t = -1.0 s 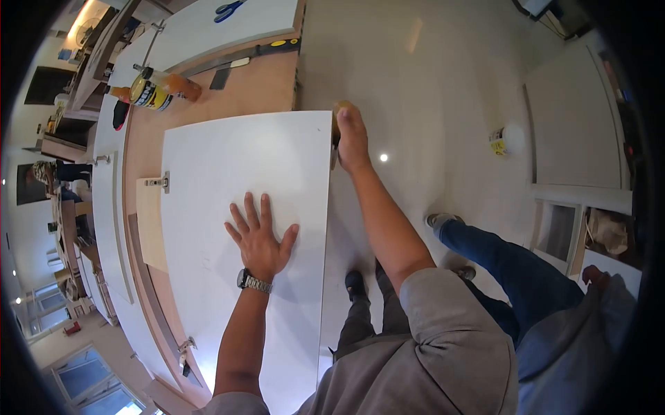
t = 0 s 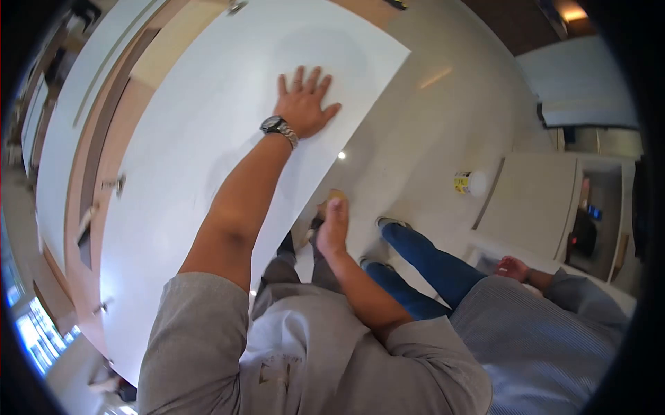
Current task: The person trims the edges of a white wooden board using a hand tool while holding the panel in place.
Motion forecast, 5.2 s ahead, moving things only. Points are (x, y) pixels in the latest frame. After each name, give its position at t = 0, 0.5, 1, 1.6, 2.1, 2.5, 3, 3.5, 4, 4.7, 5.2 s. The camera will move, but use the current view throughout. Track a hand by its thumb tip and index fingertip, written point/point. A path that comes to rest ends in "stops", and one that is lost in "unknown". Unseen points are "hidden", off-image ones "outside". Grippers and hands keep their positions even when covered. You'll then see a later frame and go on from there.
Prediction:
yellow-handled chisel: (326, 211) (346, 235) (278, 245) (212, 252) (200, 243) (201, 243) (201, 246) (181, 354) (233, 337) (225, 343) (231, 334)
left hand: (338, 106)/(325, 75) (229, 267)/(216, 242) (166, 300)/(145, 291) (168, 308)/(145, 297) (188, 317)/(156, 298) (221, 345)/(192, 323) (214, 335)/(185, 320) (184, 341)/(177, 336) (228, 343)/(225, 341) (219, 351)/(215, 348) (224, 347)/(220, 344)
right hand: (337, 198)/(328, 192) (327, 226)/(338, 215) (268, 253)/(261, 225) (210, 266)/(195, 227) (202, 262)/(199, 229) (203, 261)/(195, 222) (203, 263)/(190, 223) (158, 364)/(161, 350) (154, 276)/(149, 266) (163, 286)/(150, 273) (164, 290)/(147, 277)

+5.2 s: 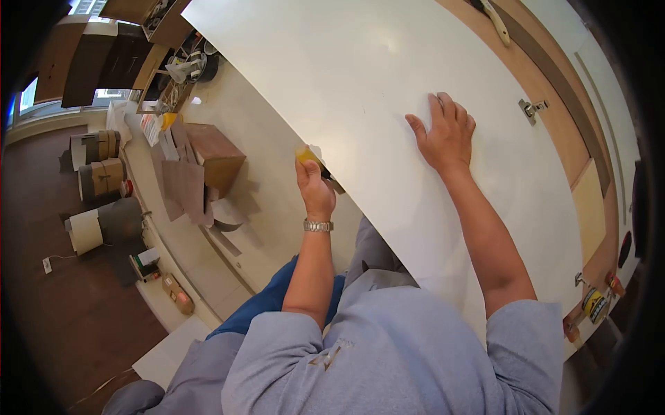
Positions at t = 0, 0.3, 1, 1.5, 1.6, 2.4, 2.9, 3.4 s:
yellow-handled chisel: (320, 169) (285, 128) (312, 161) stops
left hand: (304, 155)/(304, 141) (267, 114)/(276, 106) (288, 158)/(303, 140) (297, 153)/(306, 139) (306, 152)/(312, 142) (307, 146)/(316, 137) stops

